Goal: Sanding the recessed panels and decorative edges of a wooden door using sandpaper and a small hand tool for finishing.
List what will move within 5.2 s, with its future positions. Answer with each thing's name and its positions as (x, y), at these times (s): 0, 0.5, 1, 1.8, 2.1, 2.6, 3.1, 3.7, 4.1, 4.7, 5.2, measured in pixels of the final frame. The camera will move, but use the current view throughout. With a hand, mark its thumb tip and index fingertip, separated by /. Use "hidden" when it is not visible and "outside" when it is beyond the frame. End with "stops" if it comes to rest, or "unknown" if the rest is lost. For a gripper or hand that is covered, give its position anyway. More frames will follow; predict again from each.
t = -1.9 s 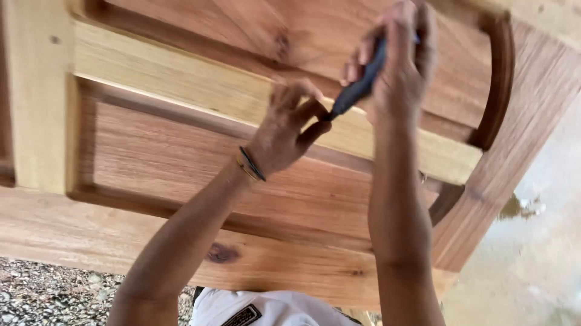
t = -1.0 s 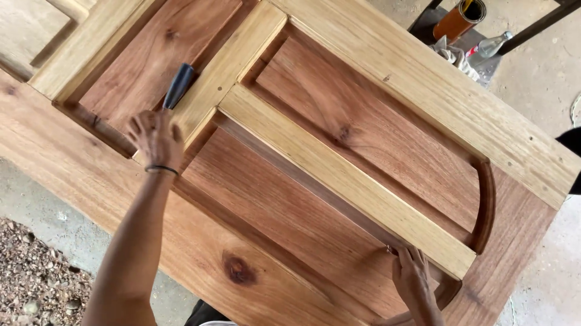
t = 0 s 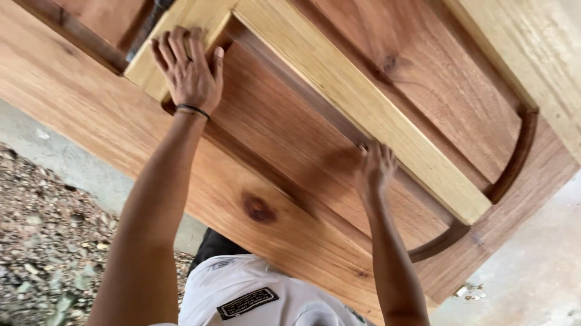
small folded sandpaper: (364, 149) (281, 65) (338, 116) (417, 186) (457, 220) (394, 166) (319, 90) (303, 76) (284, 57) (509, 263) (452, 303)
left hand: (220, 45)/(198, 28) (212, 39)/(202, 25) (223, 37)/(201, 21) (346, 123)/(328, 95) (398, 192)/(406, 175) (311, 103)/(319, 93) (201, 38)/(192, 13) (193, 36)/(188, 10) (207, 34)/(202, 19) (322, 109)/(306, 76) (443, 241)/(462, 224)
right hand: (367, 155)/(365, 147) (283, 79)/(275, 57) (339, 117)/(335, 112) (402, 183)/(394, 173) (448, 222)/(447, 210) (389, 169)/(389, 159) (321, 111)/(319, 85) (310, 88)/(309, 75) (269, 66)/(273, 54) (501, 263)/(497, 255) (447, 300)/(447, 296)

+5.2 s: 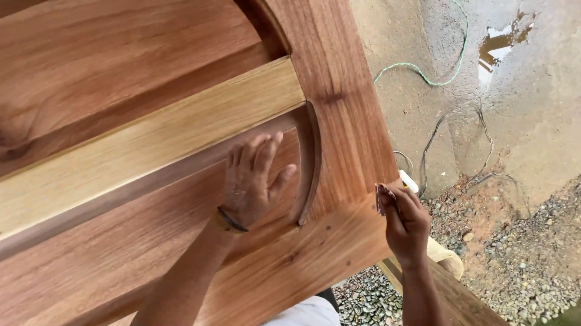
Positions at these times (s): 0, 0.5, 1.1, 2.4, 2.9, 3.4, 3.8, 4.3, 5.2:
small folded sandpaper: (381, 198) (376, 205) (338, 196) (259, 249) (274, 230) (269, 243) (238, 247) (116, 288) (56, 318)
left hand: (294, 166)/(281, 132) (302, 151)/(293, 126) (300, 156)/(295, 134) outside outside outside outside outside outside
right hand: (382, 194)/(377, 190) (380, 202)/(376, 196) (341, 190)/(334, 192) (258, 249)/(262, 249) (277, 218)/(280, 226) (270, 242)/(276, 236) (245, 235)/(222, 247) (117, 282)/(122, 279) (63, 308)/(36, 325)

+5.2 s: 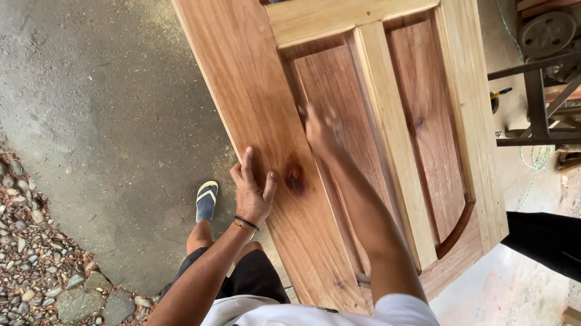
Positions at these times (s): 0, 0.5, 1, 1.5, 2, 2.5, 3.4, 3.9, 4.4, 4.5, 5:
small folded sandpaper: (303, 111) (294, 87) (302, 103) (301, 100) (309, 120) (290, 68) (347, 247) (346, 239) (345, 226) (336, 204) (282, 56)
left hand: (272, 175)/(248, 148) (269, 173)/(244, 145) (273, 177)/(248, 149) (271, 176)/(247, 150) (272, 172)/(248, 147) (273, 172)/(248, 147) (280, 210)/(250, 202) (285, 214)/(252, 202) (285, 214)/(253, 201) (286, 213)/(253, 200) (288, 210)/(254, 194)
right hand: (310, 118)/(307, 102) (297, 92)/(295, 84) (305, 106)/(301, 99) (306, 103)/(305, 97) (314, 120)/(310, 120) (297, 81)/(297, 70) (353, 249)/(350, 248) (352, 241)/(350, 242) (349, 227)/(348, 227) (339, 204)/(339, 202) (288, 66)/(290, 51)

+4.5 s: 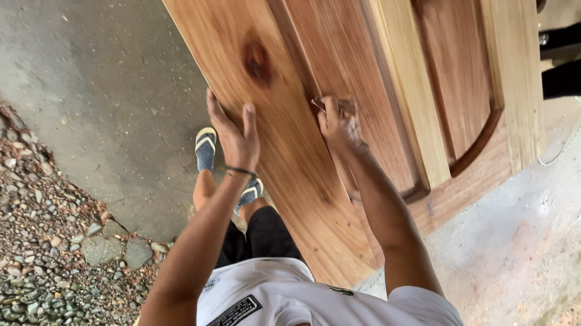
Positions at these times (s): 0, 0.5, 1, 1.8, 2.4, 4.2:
small folded sandpaper: (319, 105) outside (321, 108) (313, 86) outside (284, 32)
left hand: (248, 106)/(207, 90) (253, 105)/(210, 86) (257, 109)/(215, 93) (263, 103)/(226, 86) (257, 103)/(219, 86) (251, 105)/(209, 84)
right hand: (323, 105)/(322, 102) outside (334, 113)/(326, 106) (321, 88)/(325, 99) outside (293, 40)/(292, 26)

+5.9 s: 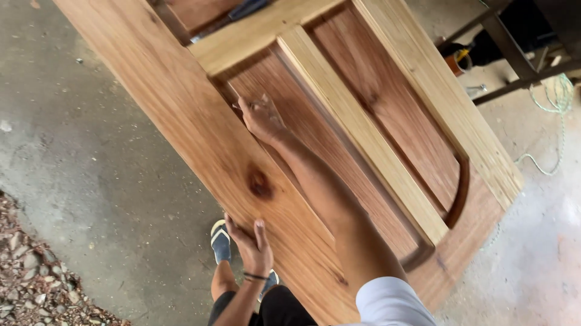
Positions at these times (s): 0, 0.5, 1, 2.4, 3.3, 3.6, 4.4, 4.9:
small folded sandpaper: (238, 107) (240, 112) (359, 262) (324, 212) (211, 70) (212, 75) (210, 80) (285, 167)
left hand: (261, 223)/(225, 214) (258, 218)/(223, 210) (262, 226)/(228, 221) (234, 115)/(228, 96) (181, 82)/(187, 65) (179, 83)/(185, 64) (184, 81)/(183, 60) (202, 84)/(200, 67)
right hand: (250, 114)/(243, 106) (253, 120)/(245, 111) (365, 260)/(361, 258) (327, 209)/(321, 206) (226, 81)/(221, 82) (225, 82)/(219, 84) (221, 85)/(214, 87) (292, 163)/(285, 162)

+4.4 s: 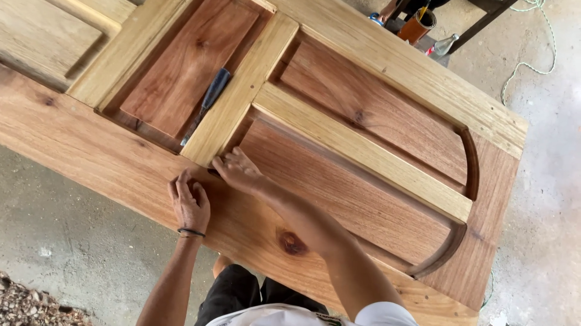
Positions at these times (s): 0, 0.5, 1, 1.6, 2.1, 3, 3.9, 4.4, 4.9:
small folded sandpaper: (214, 169) (311, 220) (397, 268) (354, 240) (318, 212) (405, 269) (383, 256) (386, 260) (325, 225)
left hand: (195, 183)/(188, 169) (211, 180)/(204, 169) (274, 197)/(274, 188) (361, 251)/(353, 248) (314, 217)/(314, 210) (395, 266)/(396, 264) (377, 254)/(381, 253) (380, 255)/(385, 256) (325, 226)/(323, 224)
right hand: (226, 169)/(220, 173) (315, 214)/(309, 214) (391, 271)/(392, 264) (344, 253)/(354, 244) (371, 299)/(379, 298) (374, 302)/(380, 297) stops

